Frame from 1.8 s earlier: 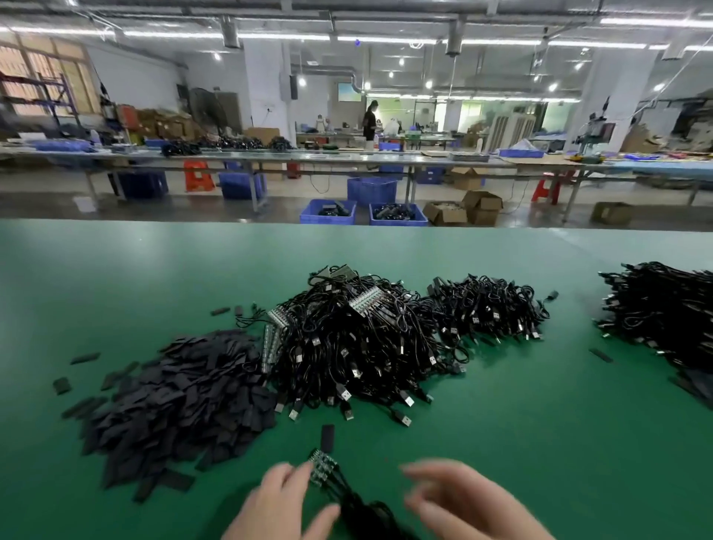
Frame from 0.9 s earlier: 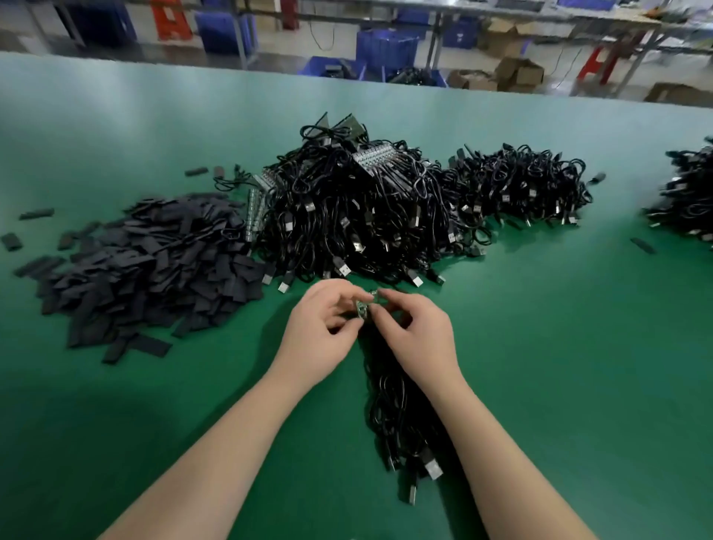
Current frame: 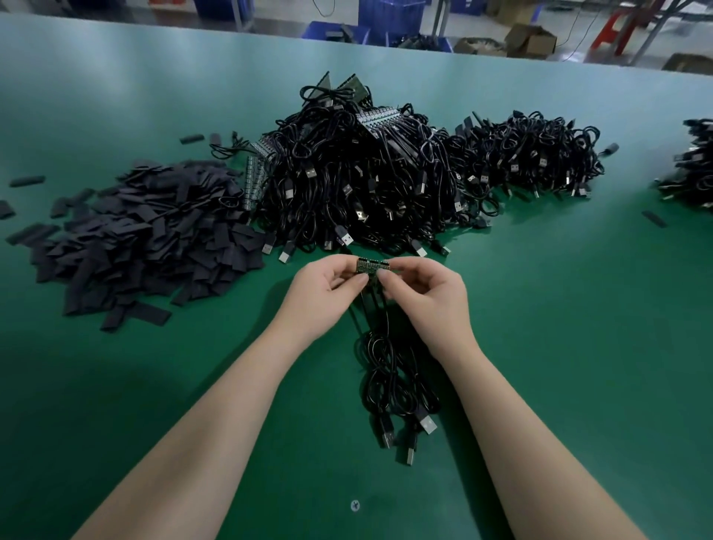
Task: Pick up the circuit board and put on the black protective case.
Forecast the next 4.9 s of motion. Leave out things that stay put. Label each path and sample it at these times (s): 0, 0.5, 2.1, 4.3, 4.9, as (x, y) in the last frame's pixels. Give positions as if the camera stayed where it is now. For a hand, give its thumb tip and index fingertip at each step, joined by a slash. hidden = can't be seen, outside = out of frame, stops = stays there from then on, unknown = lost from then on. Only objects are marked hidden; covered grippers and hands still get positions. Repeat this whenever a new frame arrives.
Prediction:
black USB cable with circuit board: (388, 362) (387, 367) (400, 319) (380, 358) (380, 358)
black protective sleeve: hidden hidden hidden (400, 212) (385, 281)
left hand: (367, 276)/(383, 269) (377, 280)/(385, 274) (338, 255)/(332, 220) (357, 279)/(375, 265) (377, 301)/(377, 270)

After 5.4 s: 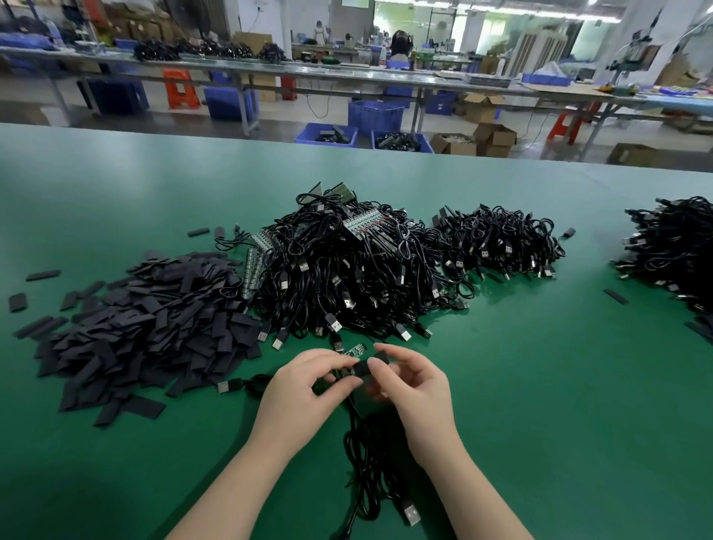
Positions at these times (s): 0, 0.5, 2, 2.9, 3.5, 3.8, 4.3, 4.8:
left hand: (358, 380)/(362, 361) (350, 378)/(360, 369) (350, 373)/(356, 361) (351, 370)/(354, 346) (351, 375)/(356, 359) (350, 377)/(359, 355) stops
right hand: (368, 363)/(372, 346) (362, 371)/(363, 364) (367, 366)/(374, 359) (365, 369)/(370, 363) (369, 366)/(375, 358) (365, 368)/(372, 354) (368, 364)/(378, 357) (367, 364)/(377, 332)

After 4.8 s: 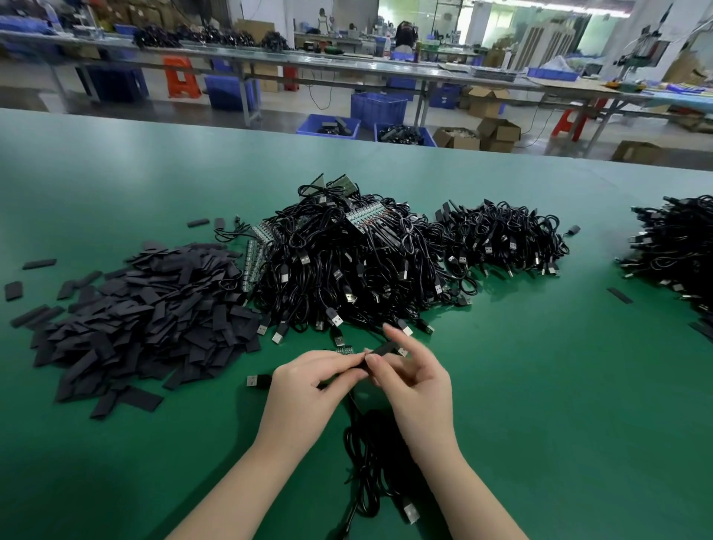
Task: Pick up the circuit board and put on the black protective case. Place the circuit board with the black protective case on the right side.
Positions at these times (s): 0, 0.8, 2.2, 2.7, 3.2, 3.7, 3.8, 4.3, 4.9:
black USB cable with circuit board: (267, 382) (329, 380) (595, 372) stops
black USB cable with circuit board: (365, 448) (365, 448) (365, 448) (374, 453) (374, 451) (374, 456) (374, 456) (373, 455) (395, 363)
black protective sleeve: (381, 352) (394, 336) (556, 325) stops
left hand: (358, 374)/(365, 351) (351, 372)/(358, 353) (336, 361)/(331, 337) (352, 370)/(353, 353) (356, 372)/(357, 355) (357, 371)/(363, 360) (356, 371)/(359, 361) (353, 368)/(355, 369) (312, 339)/(315, 336)
right hand: (368, 360)/(380, 327) (359, 359)/(354, 360) (395, 364)/(402, 353) (360, 369)/(364, 360) (361, 365)/(367, 365) (361, 366)/(362, 361) (361, 367)/(363, 361) (362, 363)/(361, 363) (534, 359)/(534, 365)

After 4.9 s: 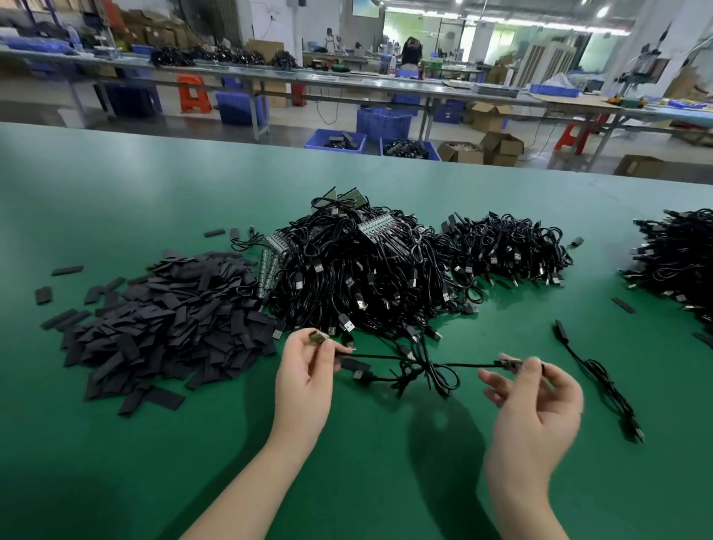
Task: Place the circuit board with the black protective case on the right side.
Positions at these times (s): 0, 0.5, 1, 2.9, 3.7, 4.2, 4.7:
black USB cable with circuit board: (437, 372) (440, 375) (325, 381) hidden (261, 415) stops
black USB cable with circuit board: (405, 365) (350, 428) (353, 434) stops
left hand: (326, 343)/(329, 340) (339, 347)/(315, 317) (284, 321)/(299, 304) unknown
right hand: (538, 362)/(538, 367) (543, 346)/(545, 351) (414, 335)/(413, 337) (265, 321)/(260, 315) (386, 362)/(399, 356) (379, 374)/(382, 356) (380, 375)/(386, 377)

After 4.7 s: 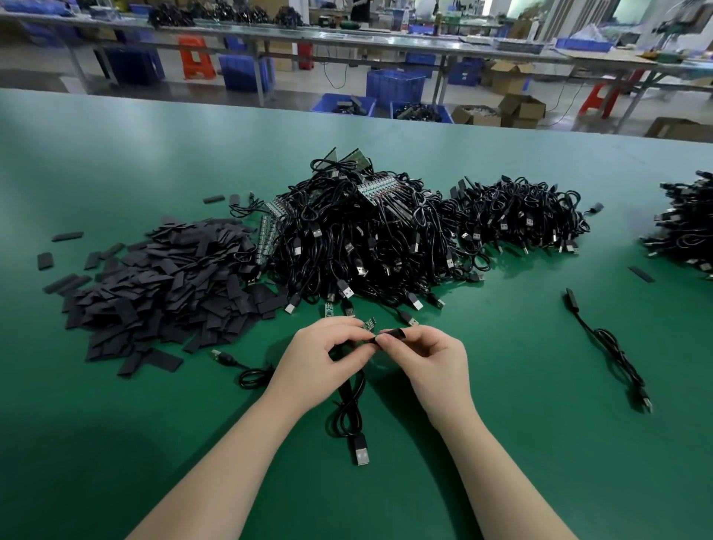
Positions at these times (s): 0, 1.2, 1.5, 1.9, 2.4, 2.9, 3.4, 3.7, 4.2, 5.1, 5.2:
black USB cable with circuit board: (256, 377) (256, 377) (256, 377) (256, 375) (263, 372) (264, 371) (264, 372) (267, 373) (269, 375) (369, 333) (368, 331)
black protective sleeve: (391, 335) (389, 333) (389, 333) (387, 330) (396, 328) (390, 326) (386, 329) (385, 329) (381, 324) (409, 313) (409, 315)
left hand: (370, 347)/(378, 334) (365, 346)/(372, 306) (367, 348)/(375, 310) (369, 350)/(374, 310) (370, 343)/(373, 324) (365, 337)/(370, 324) (364, 341)/(369, 325) (366, 345)/(373, 325) (359, 341)/(373, 322) (361, 337)/(367, 326) (357, 335)/(365, 324)
right hand: (377, 339)/(383, 342) (382, 339)/(385, 334) (381, 339)/(385, 333) (376, 339)/(385, 330) (388, 329)/(396, 325) (379, 326)/(390, 320) (372, 333)/(385, 326) (372, 334)/(385, 326) (371, 330)/(390, 291) (395, 321)/(393, 325) (378, 329)/(376, 330)

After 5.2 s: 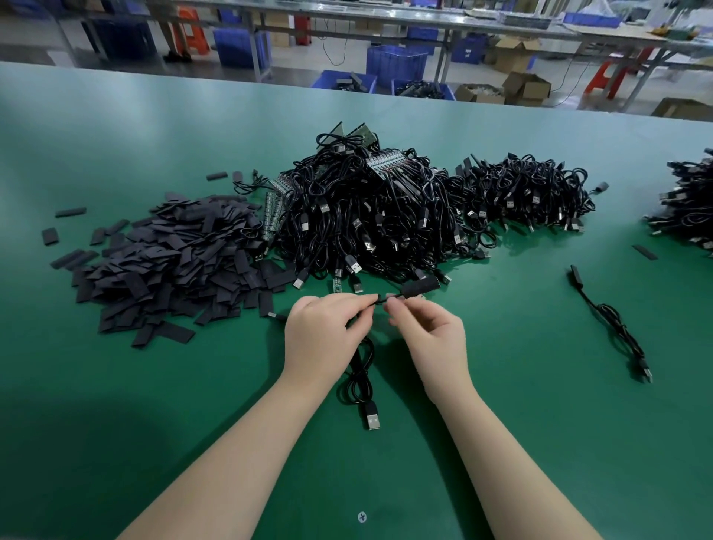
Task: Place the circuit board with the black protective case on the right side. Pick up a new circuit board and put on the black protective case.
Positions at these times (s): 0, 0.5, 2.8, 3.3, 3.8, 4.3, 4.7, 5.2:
black USB cable with circuit board: (380, 302) (455, 309) (626, 322) stops
black USB cable with circuit board: (361, 369) hidden hidden hidden (321, 385) (325, 200) (284, 330) (284, 331)
black protective sleeve: (420, 286) (535, 224) (600, 270) stops
black protective sleeve: hidden hidden hidden hidden (396, 250) (436, 304) (419, 300) (396, 315)
left hand: (367, 308)/(374, 298) (376, 305)/(369, 264) unknown
right hand: (388, 302)/(385, 302) (487, 258)/(482, 261) (265, 277)/(267, 276) (284, 303)/(272, 292) (391, 254)/(391, 244) (440, 291)/(448, 283) (430, 291)/(447, 279) (406, 312)/(418, 297)

